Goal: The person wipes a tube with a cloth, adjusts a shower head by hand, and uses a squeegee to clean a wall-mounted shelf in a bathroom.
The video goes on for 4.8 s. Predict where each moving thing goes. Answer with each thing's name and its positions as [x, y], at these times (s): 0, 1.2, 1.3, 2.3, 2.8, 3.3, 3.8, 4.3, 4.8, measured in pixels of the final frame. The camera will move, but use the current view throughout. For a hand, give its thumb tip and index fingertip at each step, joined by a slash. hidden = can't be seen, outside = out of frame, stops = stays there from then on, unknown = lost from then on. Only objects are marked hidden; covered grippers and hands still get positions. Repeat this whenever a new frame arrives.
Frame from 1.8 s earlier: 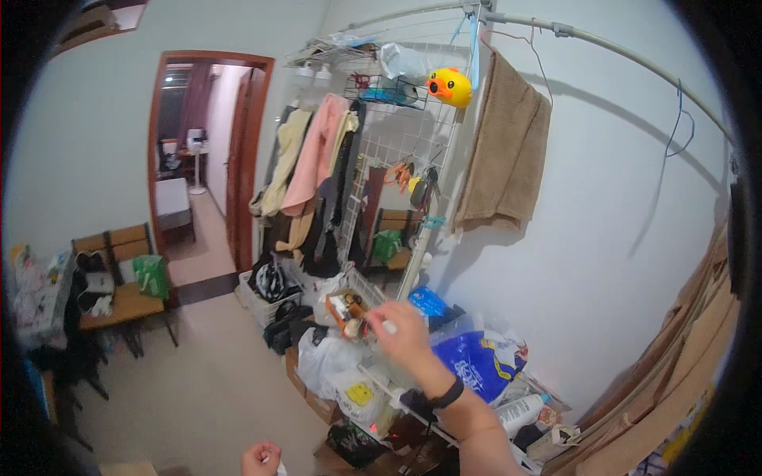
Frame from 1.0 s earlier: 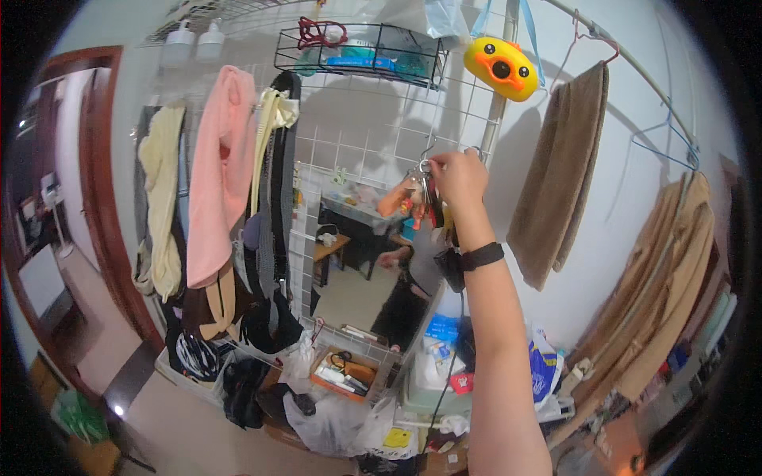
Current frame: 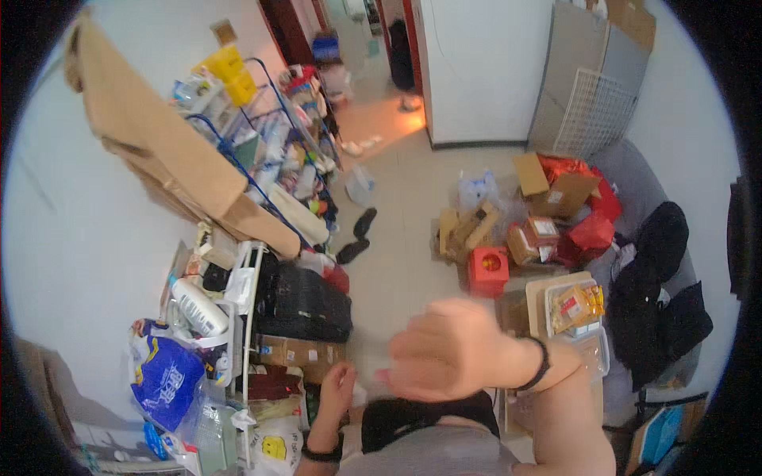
white wipe cloth: [358, 394] [353, 113] [352, 109] [316, 93] [302, 91] [301, 74] stops
left hand: [353, 371]/[354, 371] [348, 111]/[347, 112] [348, 108]/[346, 108] [308, 94]/[311, 97] [300, 90]/[300, 94] [292, 74]/[295, 77] stops
right hand: [394, 379]/[407, 369] [374, 66]/[372, 63] [371, 65]/[369, 62] [292, 75]/[290, 74] [294, 78]/[293, 76] [291, 69]/[292, 71] [299, 68]/[292, 69] stops

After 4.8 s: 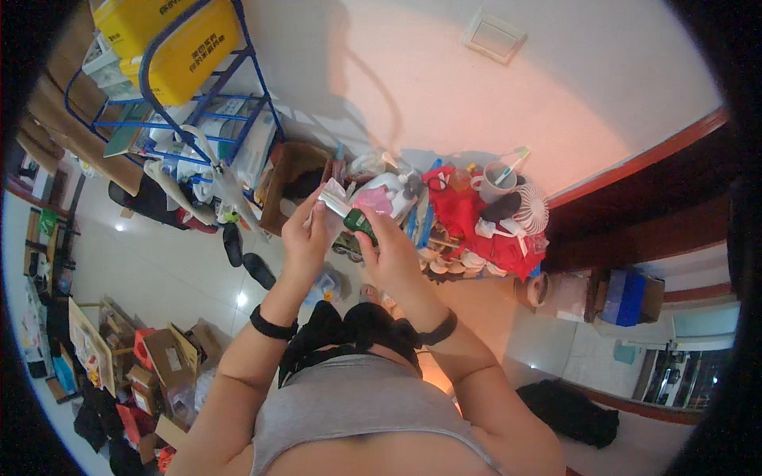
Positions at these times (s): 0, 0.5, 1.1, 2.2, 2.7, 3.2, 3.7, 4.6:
white wipe cloth: [332, 202] [351, 229] [391, 217] [505, 375] [522, 435] [537, 453] outside outside
small green bottle with silver cap: [349, 215] [363, 211] [421, 226] [505, 371] [528, 439] [546, 462] outside outside
left hand: [322, 205]/[325, 189] [334, 217]/[350, 209] [383, 205]/[384, 197] [495, 366]/[500, 367] [530, 430]/[525, 429] [547, 451]/[540, 456] outside outside
right hand: [360, 237]/[367, 208] [371, 240]/[363, 215] [418, 240]/[418, 219] [475, 389]/[506, 380] [533, 441]/[539, 441] [552, 465]/[559, 468] outside outside

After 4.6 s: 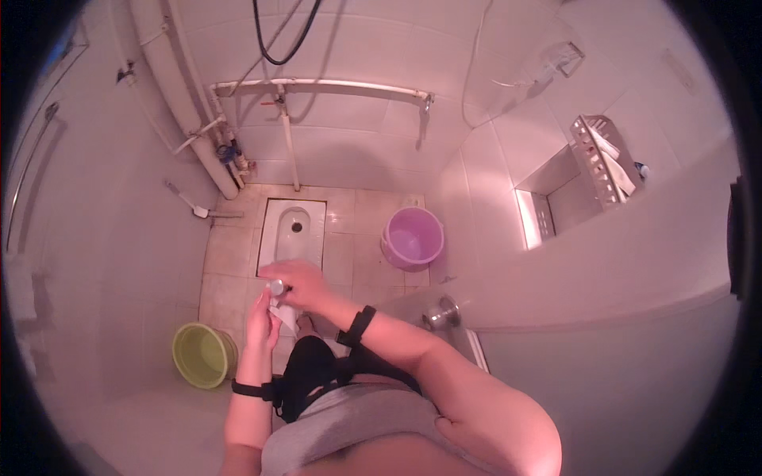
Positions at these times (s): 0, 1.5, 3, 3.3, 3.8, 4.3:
white wipe cloth: [285, 317] [280, 178] [276, 193] [287, 182] [347, 174] [388, 145]
small green bottle with silver cap: [279, 289] [415, 142] [434, 120] [435, 122] [489, 226] [452, 136]
left hand: [260, 293]/[272, 287] [265, 169]/[267, 173] [258, 184]/[266, 189] [275, 169]/[283, 175] [339, 161]/[342, 163] [386, 145]/[392, 140]
right hand: [271, 287]/[267, 270] [426, 135]/[418, 135] [433, 118]/[436, 115] [434, 121]/[439, 122] [485, 223]/[486, 228] [441, 141]/[447, 148]

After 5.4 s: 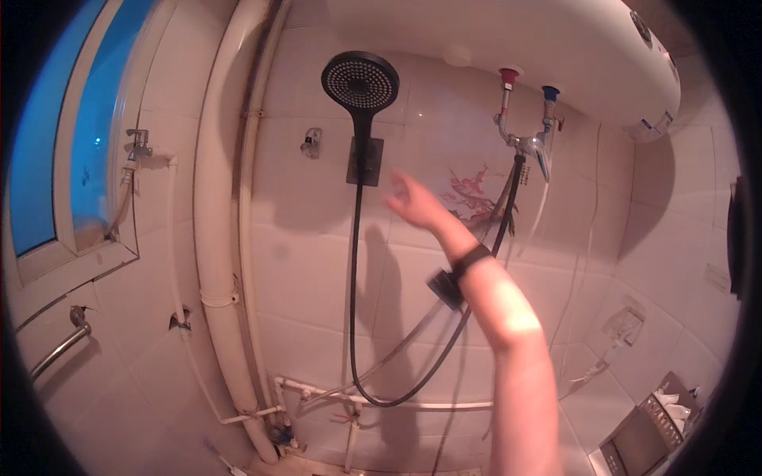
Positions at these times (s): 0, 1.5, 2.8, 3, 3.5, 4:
small green bottle with silver cap: hidden hidden [336, 475] [345, 475] outside outside
black handheld shower head: [361, 86] [469, 221] outside outside outside outside
left hand: outside outside outside/[339, 468] outside/[345, 470] outside outside
right hand: [383, 199]/[394, 175] [545, 204]/[544, 198] outside outside outside outside

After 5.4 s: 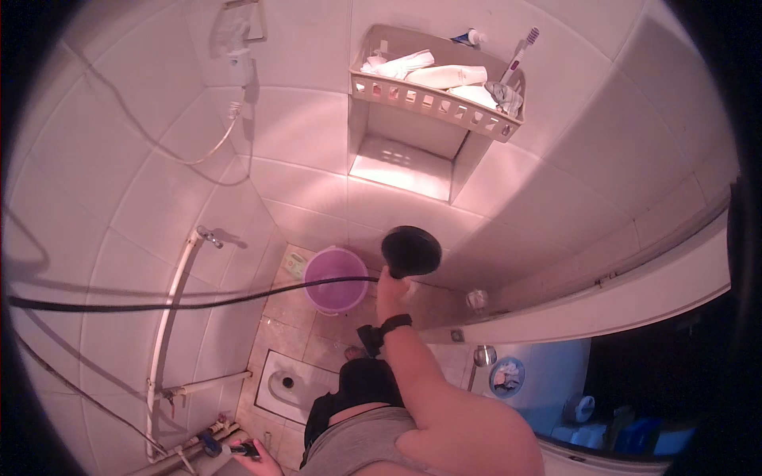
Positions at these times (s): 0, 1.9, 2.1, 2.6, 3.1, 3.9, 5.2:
black handheld shower head: [410, 252] [422, 217] [434, 242] [259, 256] hidden hidden hidden
left hand: [256, 440]/[236, 437] [257, 452]/[242, 449] [257, 450]/[247, 450] [260, 468]/[238, 468] outside outside outside
right hand: [386, 267]/[394, 269] [394, 238]/[400, 236] [398, 260]/[406, 261] [293, 270]/[291, 249] unknown

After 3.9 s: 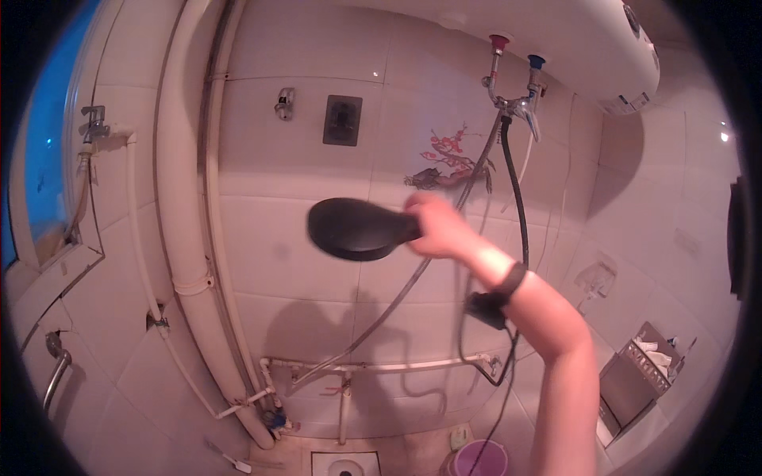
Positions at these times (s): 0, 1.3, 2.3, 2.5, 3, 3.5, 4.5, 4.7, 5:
white wipe cloth: hidden hidden [285, 473] outside outside hidden hidden hidden hidden
black handheld shower head: [357, 228] [358, 42] hidden hidden hidden hidden hidden hidden hidden
right hand: [416, 235]/[408, 218] [340, 93]/[348, 93] [433, 440]/[435, 436] outside outside unknown

